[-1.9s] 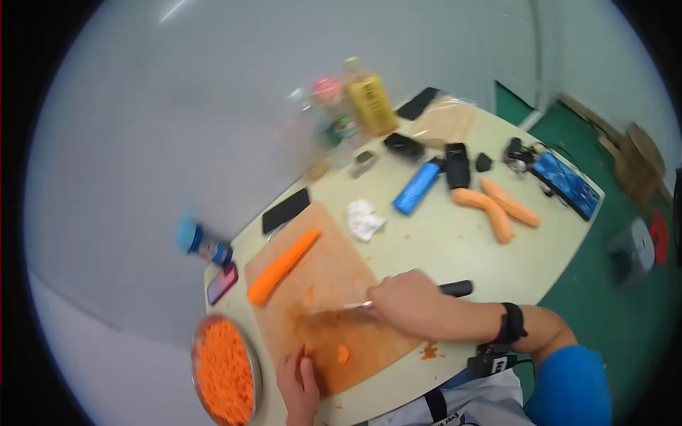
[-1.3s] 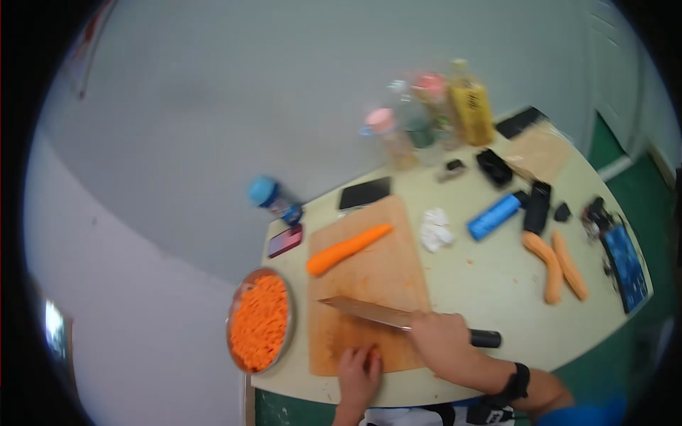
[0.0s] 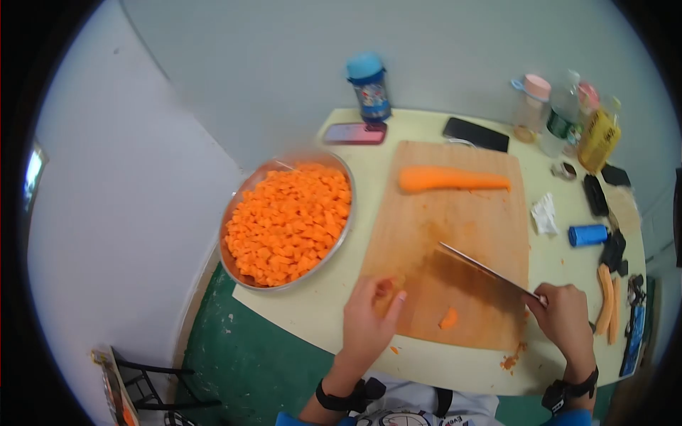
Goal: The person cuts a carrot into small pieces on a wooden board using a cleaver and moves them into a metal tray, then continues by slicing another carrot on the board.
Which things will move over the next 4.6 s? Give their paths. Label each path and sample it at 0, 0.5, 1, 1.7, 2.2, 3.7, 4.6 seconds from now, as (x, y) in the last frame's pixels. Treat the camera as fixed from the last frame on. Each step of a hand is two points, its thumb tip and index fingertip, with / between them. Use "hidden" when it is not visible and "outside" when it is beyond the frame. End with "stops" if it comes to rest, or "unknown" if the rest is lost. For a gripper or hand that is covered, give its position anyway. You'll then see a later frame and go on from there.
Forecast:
steel cleaver: (496, 275) (457, 320) (456, 327) (457, 336) (457, 335) (531, 229) (571, 191)
left hand: (397, 289)/(392, 286) (373, 305)/(369, 260) (402, 301)/(418, 284) (414, 292)/(422, 297) (410, 283)/(423, 289) (441, 318)/(450, 305) (420, 195)/(419, 167)
right hand: (527, 301)/(540, 307) (520, 342)/(527, 336) (514, 346)/(523, 339) (516, 354)/(523, 342) (514, 353)/(523, 339) (555, 273)/(565, 287) (578, 250)/(578, 263)

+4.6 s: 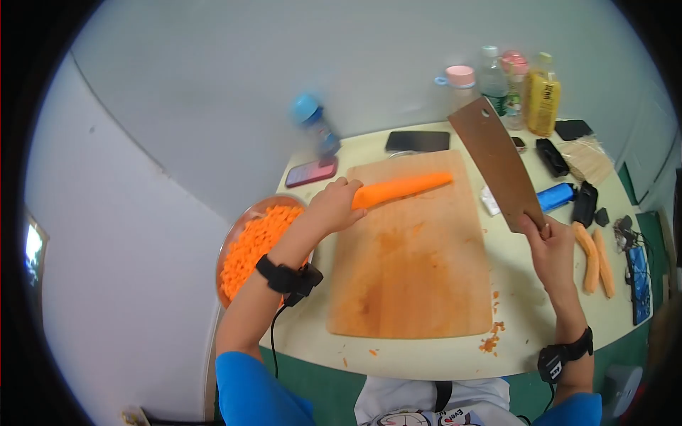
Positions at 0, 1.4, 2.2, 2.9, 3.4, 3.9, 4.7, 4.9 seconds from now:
steel cleaver: (499, 165) (442, 264) (413, 279) (432, 261) (452, 262) (463, 252) (424, 255) (422, 260)
large peeled carrot: (400, 189) (407, 280) (409, 282) (403, 286) (391, 297) (406, 285) (403, 293) (401, 296)
left hand: (363, 213)/(359, 189) (386, 308)/(378, 279) (385, 308)/(378, 280) (374, 313)/(369, 286) (364, 329)/(365, 293) (391, 313)/(399, 278) (393, 317)/(395, 282) (392, 321)/(396, 284)
right hand: (522, 219)/(530, 231) (470, 315)/(476, 316) (454, 331)/(463, 321) (463, 317)/(474, 309) (486, 308)/(495, 310) (494, 283)/(509, 290) (488, 305)/(471, 277) (481, 308)/(469, 286)

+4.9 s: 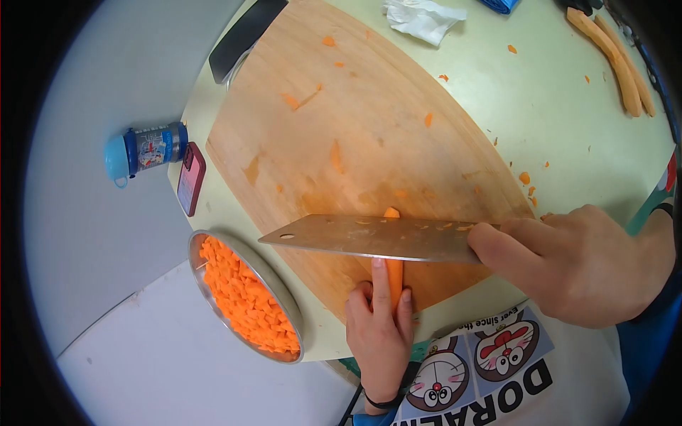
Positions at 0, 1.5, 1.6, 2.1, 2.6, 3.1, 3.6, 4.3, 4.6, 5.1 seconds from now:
steel cleaver: (382, 237) (376, 226) (379, 227) (368, 248) (375, 268) (370, 267) (362, 266) (361, 262) (347, 247) (319, 278)
large peeled carrot: (393, 275) (393, 261) (393, 261) (389, 269) (395, 300) (393, 306) (391, 302) (388, 298) (387, 296) hidden
left hand: (406, 293)/(373, 257) (404, 298)/(376, 257) (405, 297)/(375, 258) (406, 297)/(378, 257) (406, 295)/(387, 273) (404, 296)/(391, 280) (405, 302)/(393, 283) (406, 302)/(394, 279) (407, 298)/(391, 270) (408, 299)/(393, 276)
right hand: (528, 263)/(492, 241) (510, 276)/(472, 250) (509, 273)/(470, 249) (511, 290)/(468, 263) (509, 287)/(483, 269) (498, 290)/(469, 264) (485, 290)/(460, 262) (476, 286)/(447, 260) (460, 274)/(433, 250) (462, 305)/(427, 281)

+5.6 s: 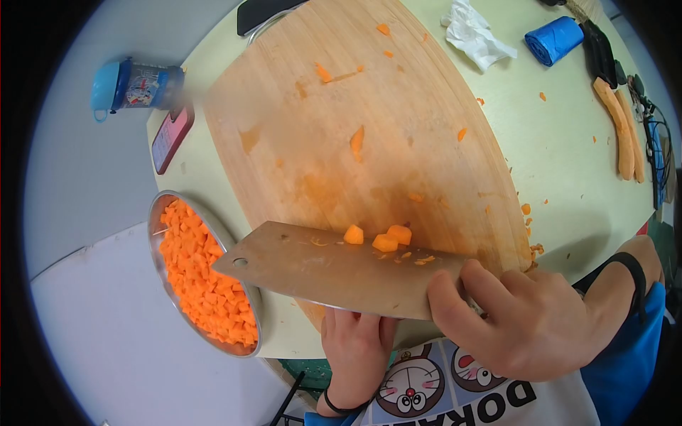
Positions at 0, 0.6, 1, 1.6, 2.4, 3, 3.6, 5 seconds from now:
steel cleaver: (346, 271) (345, 268) (346, 264) (331, 214) (349, 267) (371, 262) (408, 270) (406, 264)
large peeled carrot: hidden hidden hidden (387, 272) (383, 307) (382, 304) (371, 305) (374, 298)
cone-shaped carrot tip: (354, 234) (354, 234) (354, 234) (354, 234) (354, 234) (389, 228) (426, 237) (426, 237)
small carrot round: (385, 243) (385, 243) (385, 243) (385, 243) (385, 243) (417, 236) (451, 245) (451, 245)
carrot round: (400, 234) (400, 234) (400, 234) (400, 234) (400, 234) (442, 241) (443, 212) (443, 212)
left hand: (394, 307)/(382, 283) (391, 312)/(384, 288) (392, 317)/(386, 291) (393, 303)/(381, 260) (388, 304)/(381, 279) stops
right hand: (471, 315)/(452, 283) (470, 315)/(449, 283) (465, 307)/(445, 277) (464, 266)/(436, 238) (490, 302)/(468, 278) (504, 305)/(486, 278) (527, 302)/(516, 275) (537, 306)/(520, 278)

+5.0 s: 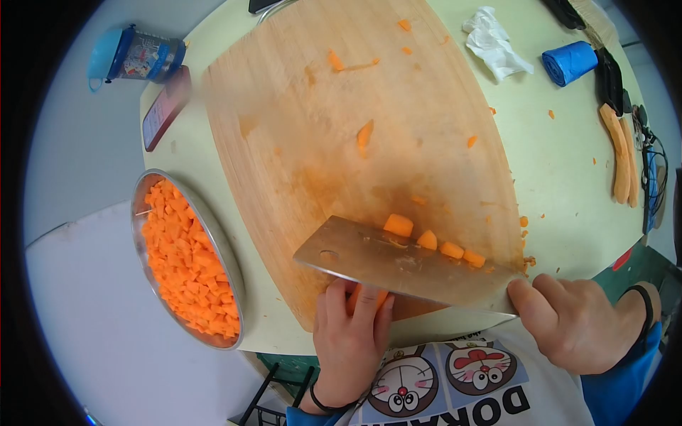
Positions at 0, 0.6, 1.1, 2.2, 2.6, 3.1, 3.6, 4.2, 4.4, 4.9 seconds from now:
steel cleaver: (405, 266) (387, 245) (381, 276) (423, 275) (447, 299) (422, 165) (408, 218) (432, 263) (421, 272) (417, 275)
large peeled carrot: (367, 298) (378, 284) (372, 308) (372, 306) (275, 315) (308, 316) (297, 313) (378, 295) (373, 308) hidden
cone-shaped carrot tip: (427, 240) (427, 240) (427, 240) (456, 249) (459, 296) (443, 235) (426, 184) (435, 236) stops
small carrot round: (452, 250) (452, 250) (452, 250) (475, 256) (476, 302) (463, 242) (448, 190) (459, 243) stops
left hand: (376, 304)/(373, 280) (381, 299)/(372, 259) (384, 303)/(368, 273) (383, 304)/(368, 275) (291, 310)/(256, 288) (326, 318)/(288, 290) (312, 313)/(276, 289) (390, 293)/(375, 263) (389, 296)/(382, 272) (385, 302)/(379, 283)
right hand: (531, 316)/(518, 289) (507, 298)/(502, 280) (517, 322)/(505, 303) (543, 317)/(540, 296) (544, 330)/(544, 324) (533, 215)/(547, 209) (535, 270)/(524, 248) (539, 298)/(526, 270) (542, 303)/(522, 275) (521, 314)/(490, 302)

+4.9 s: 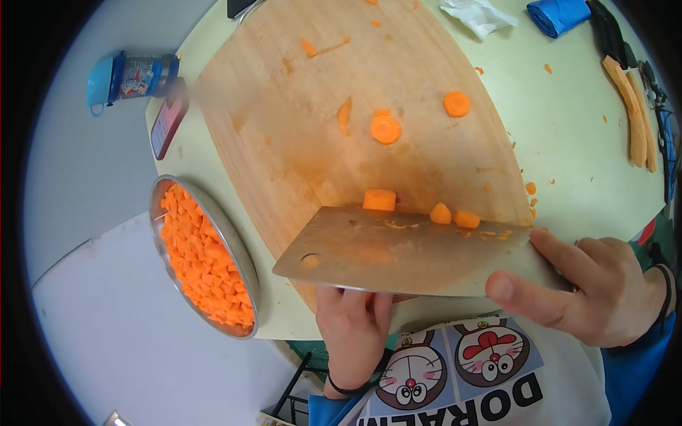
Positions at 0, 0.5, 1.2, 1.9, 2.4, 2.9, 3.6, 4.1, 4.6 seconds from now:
steel cleaver: (405, 251) (401, 251) (393, 238) (376, 246) (420, 259) (422, 259) (417, 258) (394, 244) (372, 235)
large peeled carrot: hidden hidden (363, 280) (374, 279) (373, 284) (372, 289) (372, 281) (372, 275) (376, 265)
left hand: (386, 283)/(377, 263) (380, 279)/(371, 267) (382, 276)/(373, 255) (384, 274)/(365, 245) (383, 282)/(370, 261) (385, 282)/(371, 259) (385, 280)/(371, 257) (379, 273)/(366, 253) (385, 270)/(356, 235)
right hand: (529, 294)/(483, 280) (524, 298)/(472, 283) (534, 287)/(464, 264) (535, 293)/(454, 271) (543, 305)/(492, 289) (541, 307)/(491, 286) (540, 315)/(484, 285) (534, 305)/(464, 269) (500, 287)/(409, 254)

